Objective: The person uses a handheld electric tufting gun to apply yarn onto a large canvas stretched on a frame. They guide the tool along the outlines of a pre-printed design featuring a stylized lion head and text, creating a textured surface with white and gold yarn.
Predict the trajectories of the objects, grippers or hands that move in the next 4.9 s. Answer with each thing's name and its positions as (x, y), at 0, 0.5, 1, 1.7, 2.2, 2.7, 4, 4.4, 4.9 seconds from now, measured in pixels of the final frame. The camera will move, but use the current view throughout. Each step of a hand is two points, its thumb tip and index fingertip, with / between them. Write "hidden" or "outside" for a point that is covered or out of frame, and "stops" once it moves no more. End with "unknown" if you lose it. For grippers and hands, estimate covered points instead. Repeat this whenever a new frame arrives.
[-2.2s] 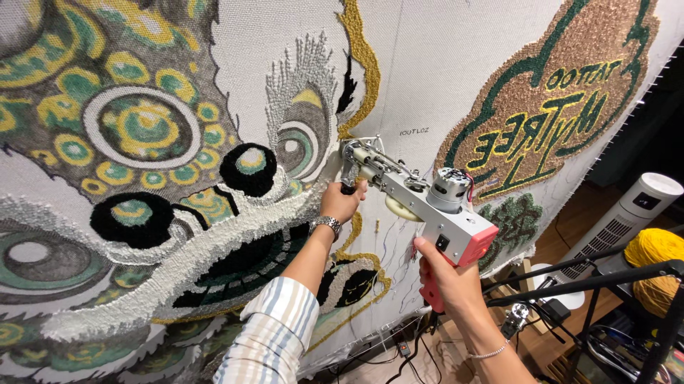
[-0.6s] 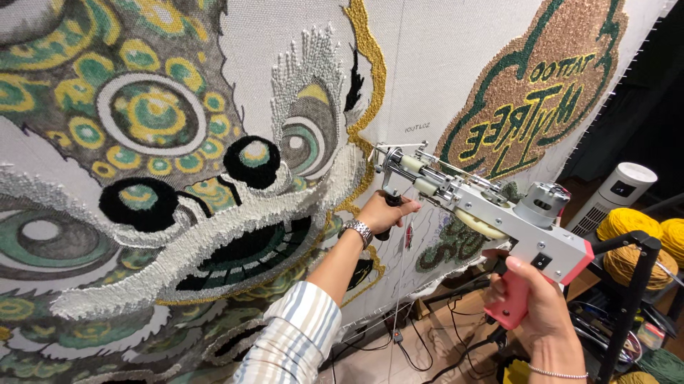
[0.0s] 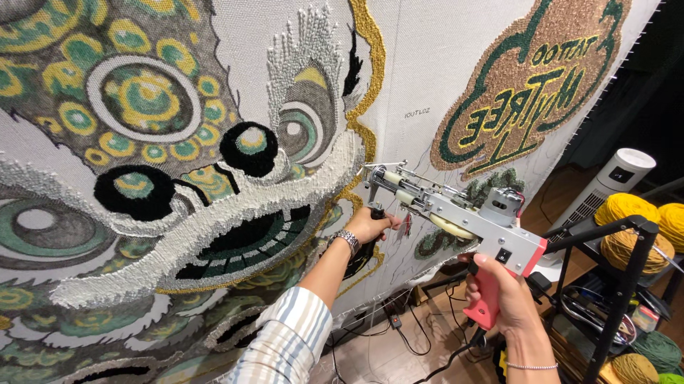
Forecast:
silver and pink tufting gun: (470, 222) (463, 220) (447, 209) (415, 208) (418, 205) (425, 193) (434, 181) (437, 180) (441, 182)
white yarn strand: (389, 272) (377, 273) hidden hidden hidden (399, 224) hidden hidden hidden
left hand: (395, 220)/(397, 224) (390, 225)/(386, 230) (379, 211)/(378, 215) (360, 189)/(353, 201) (360, 184)/(352, 197) (363, 174)/(356, 187) (367, 160)/(359, 173) (368, 159)/(361, 173) (373, 162)/(365, 170)
right hand: (480, 258)/(469, 261) (469, 254)/(457, 257) (449, 241)/(443, 242) (407, 237)/(412, 244) (410, 232)/(415, 239) (418, 222)/(422, 231) (426, 211)/(429, 218) (427, 210)/(430, 216) (433, 213)/(433, 216)

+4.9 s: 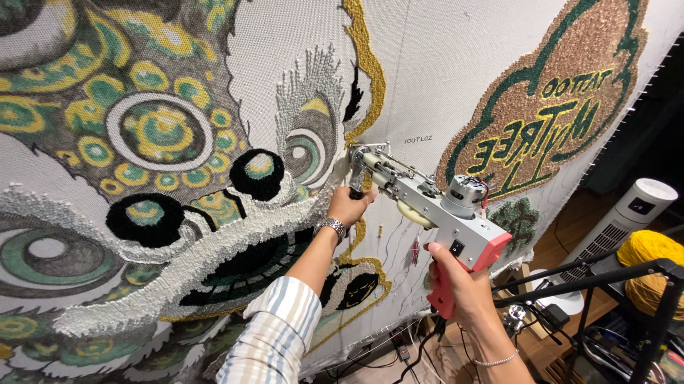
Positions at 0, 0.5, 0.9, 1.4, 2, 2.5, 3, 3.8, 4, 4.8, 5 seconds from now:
silver and pink tufting gun: (445, 215) (481, 225) (496, 230) (516, 243) (487, 253) (480, 253) (495, 257) (492, 267) (452, 265) (410, 271) (403, 280)
white yarn strand: hidden (415, 273) (426, 272) (424, 280) (403, 300) (401, 304) (408, 307) (447, 324) (479, 353) (473, 201) (516, 222)
left hand: (378, 193)/(370, 200) (411, 214)/(407, 211) (425, 217)/(418, 216) (432, 224)/(429, 227) (405, 245)/(408, 247) (401, 251)/(405, 251) (410, 261)/(414, 261) (417, 275)/(423, 278) (392, 278)/(399, 281) (365, 284)/(364, 292) (359, 289)/(357, 296)
right hand: (435, 248)/(435, 250) (488, 265)/(482, 255) (509, 275)/(500, 261) (527, 291)/(512, 283) (499, 295)/(487, 291) (497, 293)/(487, 290) (519, 297)/(502, 293) (478, 381)/outside outside unknown

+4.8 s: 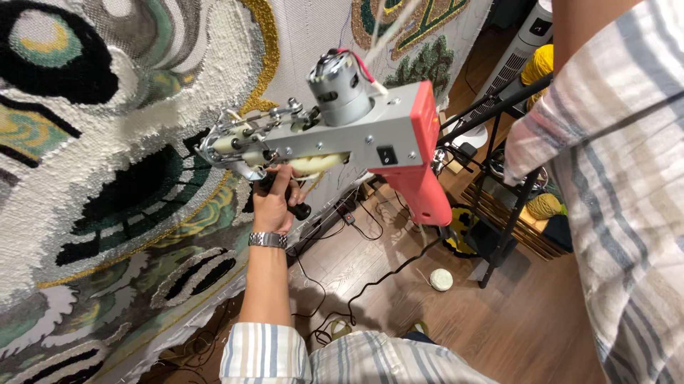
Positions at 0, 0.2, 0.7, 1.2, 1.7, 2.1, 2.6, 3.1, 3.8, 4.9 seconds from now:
silver and pink tufting gun: (333, 139) (328, 151) (370, 143) (420, 125) (427, 106) (420, 103) (412, 100) (384, 89) (349, 90) (358, 65)
white yarn strand: (391, 32) (441, 48) (333, 186) (332, 186) (331, 186) (330, 186) hidden hidden (299, 147) (301, 164)
left hand: (286, 166)/(288, 175) (281, 173)/(281, 181) (294, 165)/(294, 167) (330, 154)/(336, 148) (341, 118)/(339, 123) (334, 109)/(330, 111) (329, 104)/(322, 107) (305, 93)/(302, 96) (272, 83)/(267, 108) (268, 57)/(266, 83)

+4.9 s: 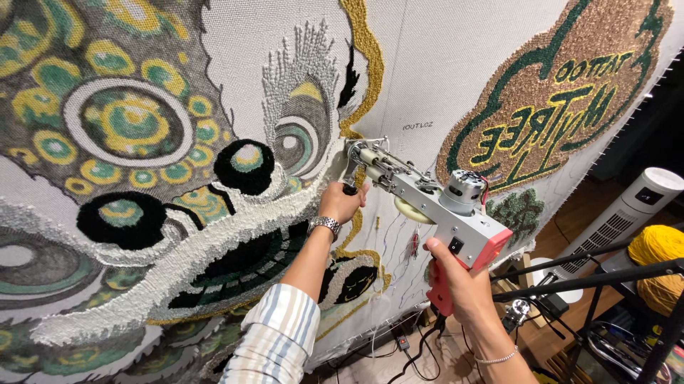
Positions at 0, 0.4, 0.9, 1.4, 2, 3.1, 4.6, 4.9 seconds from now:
silver and pink tufting gun: (442, 211) (445, 208) (445, 208) (466, 211) (521, 245) (478, 240) (430, 223) (435, 216)
white yarn strand: (373, 277) (373, 283) (374, 275) (376, 266) (397, 292) (387, 298) (394, 289) (401, 270)
left hand: (369, 187)/(362, 205) (371, 183)/(364, 201) (371, 181)/(365, 198) (396, 197)/(389, 191) (423, 225)/(427, 226) (397, 239)/(401, 242) (370, 196)/(366, 210) (370, 190)/(367, 203)
right hand: (433, 243)/(435, 248) (434, 239)/(438, 245) (433, 240)/(436, 247) (461, 248)/(461, 245) (535, 292)/(523, 283) (490, 278)/(480, 280) (421, 256)/(425, 264) (426, 250)/(432, 255)

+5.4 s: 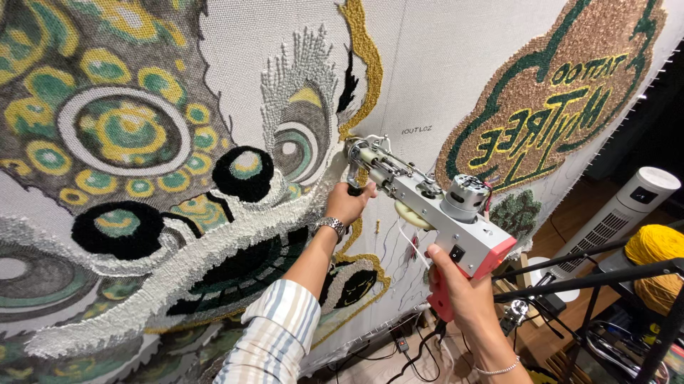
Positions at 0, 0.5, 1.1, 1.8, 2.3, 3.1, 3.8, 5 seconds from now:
silver and pink tufting gun: (445, 218) (492, 224) (502, 243) (486, 241) (447, 228) (428, 229) (447, 214) (492, 238)
white yarn strand: (411, 243) (399, 278) (400, 296) (389, 297) (376, 284) (380, 279) hidden (395, 294)
left hand: (374, 188)/(371, 199) (410, 211)/(410, 212) (421, 229)/(420, 233) (406, 237)/(405, 241) (378, 216)/(373, 222) (361, 197)/(355, 214) (374, 187)/(365, 200) (413, 232)/(408, 238)
right hand: (432, 250)/(436, 256) (500, 266)/(489, 261) (520, 287)/(512, 277) (500, 280)/(485, 279) (442, 264)/(450, 262) (417, 261)/(423, 267) (434, 251)/(440, 255) (505, 280)/(496, 276)

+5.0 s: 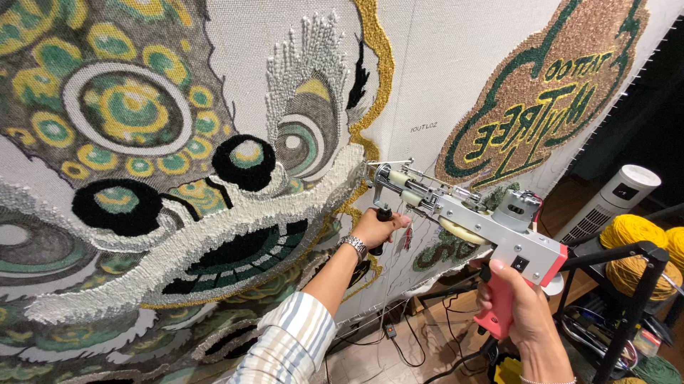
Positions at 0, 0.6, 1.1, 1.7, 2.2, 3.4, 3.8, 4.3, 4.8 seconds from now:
silver and pink tufting gun: (484, 226) (480, 227) (445, 212) (421, 215) (427, 209) (445, 202) (489, 210) (499, 226) (485, 224)
white yarn strand: (389, 279) (388, 279) (376, 264) hidden hidden hidden (407, 258) (397, 274) (386, 278)
left hand: (408, 220)/(403, 226) (405, 221)/(398, 228) (379, 196)/(380, 198) (364, 189)/(362, 194) (367, 184)/(365, 192) (380, 183)/(375, 178) (410, 202)/(407, 203) (416, 214)/(414, 215) (405, 221)/(399, 227)
right hand: (496, 265)/(487, 262) (492, 262)/(482, 259) (439, 246)/(446, 247) (415, 244)/(421, 256) (421, 242)/(426, 245) (438, 237)/(442, 239) (502, 246)/(494, 245) (515, 267)/(509, 258) (500, 261)/(486, 262)

